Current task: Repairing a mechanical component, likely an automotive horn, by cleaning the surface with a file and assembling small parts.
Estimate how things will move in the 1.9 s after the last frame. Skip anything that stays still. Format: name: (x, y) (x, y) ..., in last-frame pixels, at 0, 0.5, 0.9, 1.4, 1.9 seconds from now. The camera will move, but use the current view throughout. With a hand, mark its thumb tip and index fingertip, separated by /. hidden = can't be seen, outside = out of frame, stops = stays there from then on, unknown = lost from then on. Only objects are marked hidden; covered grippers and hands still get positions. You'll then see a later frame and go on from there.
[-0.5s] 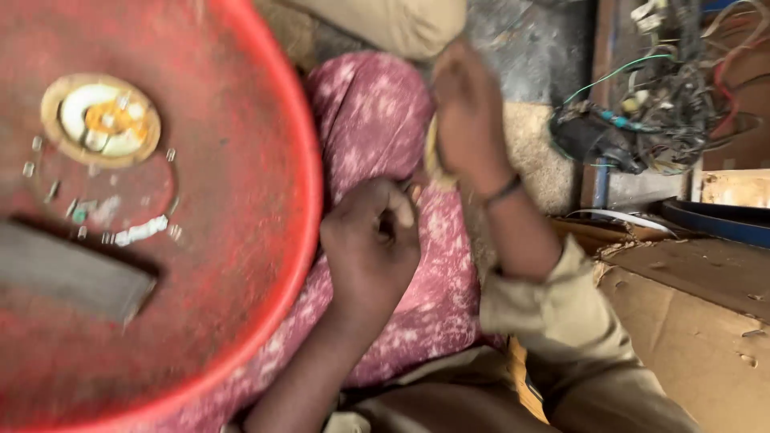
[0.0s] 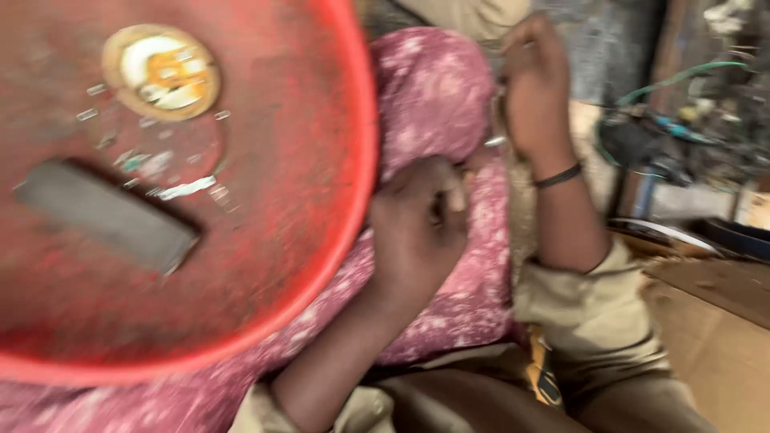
grey rectangular sharpening stone: (108, 216) (108, 216) (97, 212) (103, 195) (184, 206)
round metal horn diaphragm: (502, 130) (498, 152) (501, 162) (453, 206) (273, 283)
small reddish-brown sandpaper piece: (476, 159) (251, 184) (80, 203) (93, 199) (143, 223)
left hand: (451, 188)/(449, 196) (68, 198)/(29, 174) (57, 218)/(1, 234) (80, 202)/(32, 203) (115, 237)/(115, 183)
right hand: (514, 58)/(510, 56) (526, 84)/(511, 99) (536, 87)/(520, 111) (462, 137)/(474, 188) (199, 233)/(205, 221)

